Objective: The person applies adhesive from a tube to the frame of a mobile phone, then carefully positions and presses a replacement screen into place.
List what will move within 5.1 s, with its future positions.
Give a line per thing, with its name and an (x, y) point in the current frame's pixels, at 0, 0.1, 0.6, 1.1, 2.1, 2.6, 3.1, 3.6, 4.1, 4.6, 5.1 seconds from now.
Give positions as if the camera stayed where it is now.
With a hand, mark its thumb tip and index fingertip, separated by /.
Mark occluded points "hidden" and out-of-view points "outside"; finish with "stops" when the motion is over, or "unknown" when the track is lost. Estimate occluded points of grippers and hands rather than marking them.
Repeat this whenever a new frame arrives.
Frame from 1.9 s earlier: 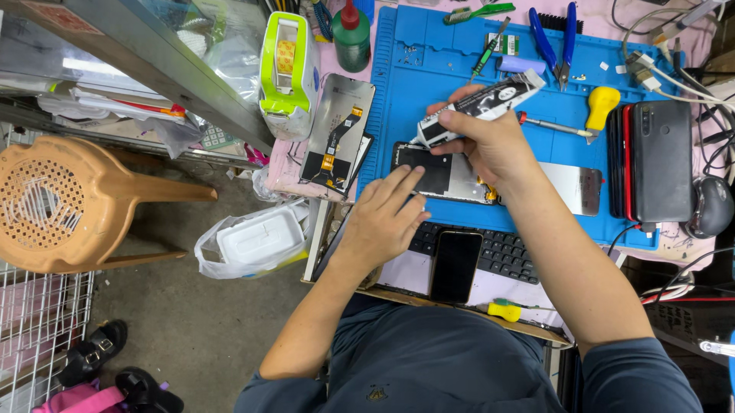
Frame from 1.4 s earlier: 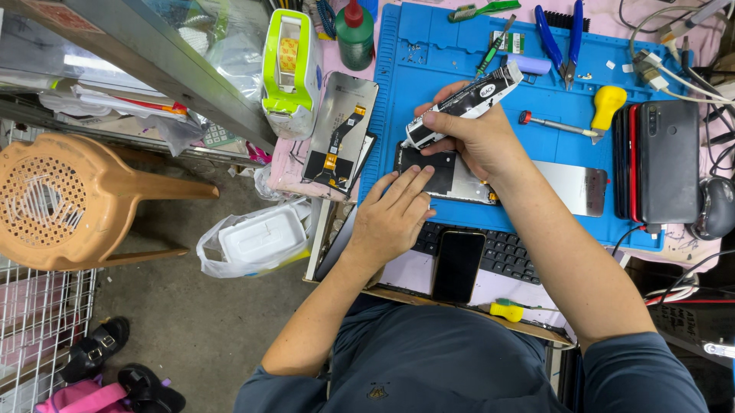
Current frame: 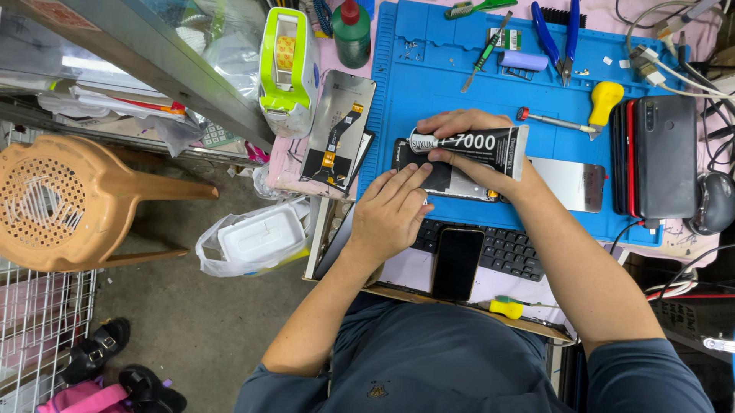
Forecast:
black and white adhesive tube: (471, 148) (476, 152) (514, 159) (558, 162) (646, 150) (485, 197) (462, 193) (460, 202) (463, 208) (457, 211) (459, 213)
small white tube cap: (425, 202) (425, 202) (426, 203) (427, 204) (430, 209) (380, 215) stops
left hand: (433, 201)/(420, 196) (433, 203)/(420, 195) (432, 204)/(421, 197) (435, 204)/(422, 199) (440, 207)/(426, 204) (390, 214)/(380, 210) (393, 214)/(383, 210) (396, 213)/(387, 207) (391, 213)/(386, 210) (392, 213)/(385, 209) (393, 219)/(385, 212)
right hand: (430, 156)/(438, 137) (436, 158)/(444, 141) (471, 164)/(484, 149) (509, 164)/(526, 149) (580, 137)/(620, 122) (450, 199)/(466, 174) (426, 194)/(442, 168) (424, 201)/(437, 180) (428, 207)/(442, 187) (424, 210)/(435, 193) (424, 211)/(435, 196)

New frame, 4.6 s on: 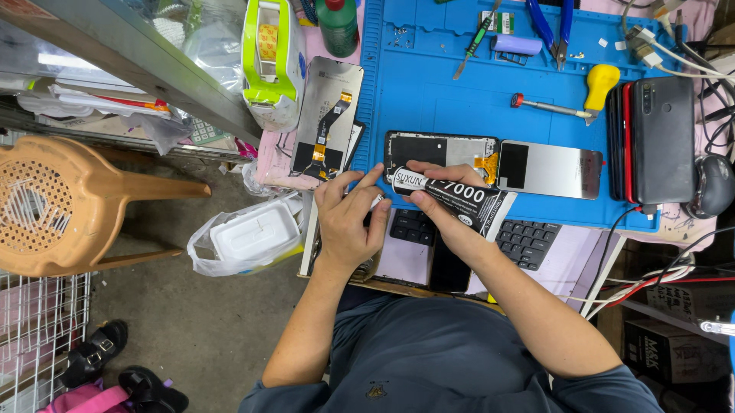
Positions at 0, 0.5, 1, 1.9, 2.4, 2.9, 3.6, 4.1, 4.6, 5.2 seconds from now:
black and white adhesive tube: (452, 195) (454, 197) (465, 164) (474, 166) (485, 164) (516, 166) (563, 173) (571, 178) (621, 207) (639, 276)
small white tube cap: (377, 202) (380, 206) (383, 205) (396, 208) (398, 209) (398, 211) (396, 213) (397, 210) (412, 189) (472, 104)
replacement phone screen: (550, 170) (550, 170) (550, 170) (550, 170) (550, 170) (550, 170) (550, 170) (550, 170) (550, 170) (636, 186)
left hand: (387, 199)/(380, 196) (388, 205)/(379, 199) (390, 203)/(380, 199) (404, 209)/(394, 199) (408, 209)/(394, 202) (407, 211)/(394, 206) (409, 211)/(395, 207) (409, 209)/(395, 206) (427, 193)/(422, 181) (549, 178)/(568, 136)
right hand: (419, 195)/(430, 177) (419, 196)/(430, 180) (428, 179)/(436, 160) (437, 183)/(444, 159) (446, 181)/(452, 161) (474, 183)/(482, 168) (516, 190)/(524, 174) (526, 196)/(531, 179) (572, 219)/(584, 191) (627, 275)/(621, 254)

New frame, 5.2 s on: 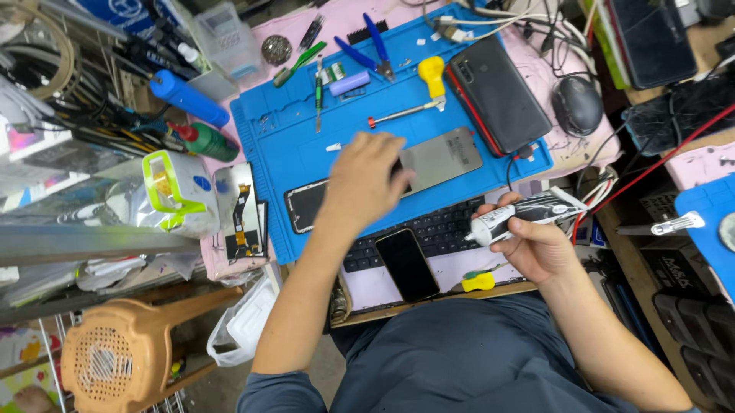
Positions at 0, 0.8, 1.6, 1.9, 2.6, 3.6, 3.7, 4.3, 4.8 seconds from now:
black and white adhesive tube: (526, 216) (486, 193) (430, 174) (428, 172) (426, 181) (421, 188) (424, 191) (436, 201) (441, 208)
replacement phone screen: (436, 161) (370, 168) (298, 207) stops
left hand: (406, 176)/(397, 141) (384, 206)/(370, 143) (338, 230)/(321, 174) stops
right hand: (514, 220)/(505, 204) (464, 204)/(462, 184) (397, 178)/(408, 157) (396, 177)/(408, 156) (394, 183)/(403, 166) (391, 190)/(396, 176) (391, 192)/(397, 178) (404, 205)/(412, 189) (409, 214)/(416, 197)

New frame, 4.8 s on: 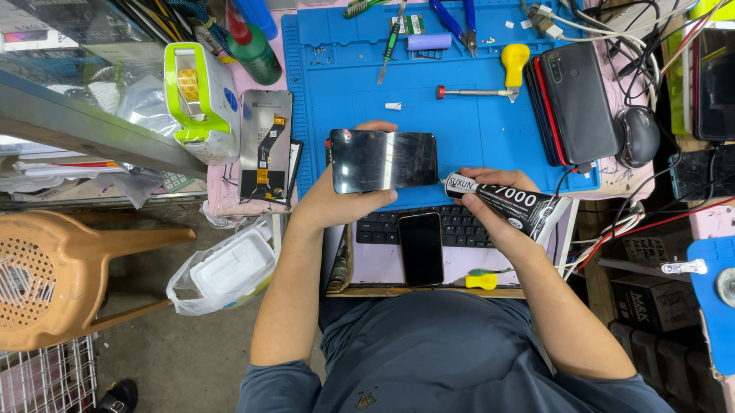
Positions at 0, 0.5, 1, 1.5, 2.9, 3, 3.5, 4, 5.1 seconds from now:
black and white adhesive tube: (506, 201) (507, 195) (507, 195) (507, 191) (504, 177) (505, 174) (502, 170) (502, 167) (534, 177)
replacement phone screen: (384, 159) (384, 160) (383, 162) (382, 164) (381, 164) (381, 164) (382, 166) (381, 167) (417, 148)
left hand: (394, 198)/(396, 130) (395, 199)/(396, 132) (393, 199)/(394, 133) (393, 199)/(394, 135) (392, 201)/(392, 136) (392, 202)/(393, 136) (392, 202)/(393, 137) (392, 203)/(393, 137) (429, 188)/(428, 115)
right hand: (467, 197)/(481, 182) (467, 191)/(481, 177) (466, 191)/(480, 176) (467, 187)/(480, 172) (464, 172)/(477, 159) (465, 171)/(479, 157) (462, 164)/(476, 151) (462, 163)/(477, 149) (514, 177)/(515, 170)

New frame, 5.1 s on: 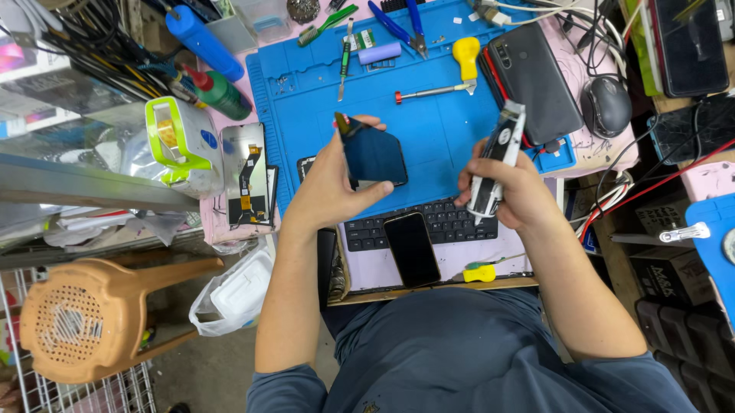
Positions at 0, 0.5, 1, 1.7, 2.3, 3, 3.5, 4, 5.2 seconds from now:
black and white adhesive tube: (496, 161) (495, 133) (449, 122) (471, 124) (497, 126) stops
small white tube cap: (353, 121) (353, 121) (353, 121) (450, 157) (540, 190) (514, 187) (516, 189) (515, 189) (496, 171)
replacement phone screen: (371, 153) (387, 144) (356, 171) (348, 175) stops
left hand: (389, 188)/(375, 121) (404, 181)/(388, 110) (377, 202)/(359, 135) (366, 206)/(346, 143) stops
right hand: (476, 164)/(478, 156) (459, 159)/(462, 115) (432, 156)/(464, 87) (356, 114)/(338, 98) (533, 193)/(538, 181) (506, 190)/(507, 175) (507, 190)/(508, 177) (507, 190)/(507, 177) (486, 182)/(505, 167)

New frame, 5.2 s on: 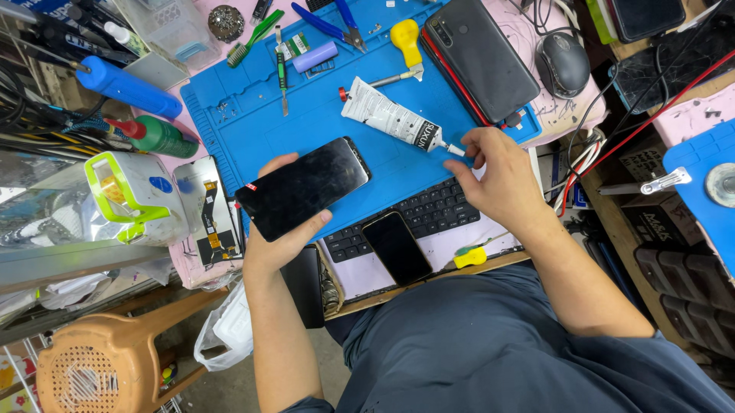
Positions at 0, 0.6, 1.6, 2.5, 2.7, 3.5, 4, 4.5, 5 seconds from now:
black and white adhesive tube: (390, 116) (390, 116) (381, 117) (390, 118) (403, 100) (390, 5) outside stops
small white tube cap: (456, 150) (438, 148) (437, 145) (441, 142) hidden hidden hidden hidden hidden
right hand: (450, 163)/(464, 144) (437, 154)/(446, 144) (436, 150)/(443, 143) (442, 146)/(451, 144) (441, 144)/(454, 149) outside (393, 156)/(349, 132) (398, 176)/(355, 152) (415, 203)/(371, 184)

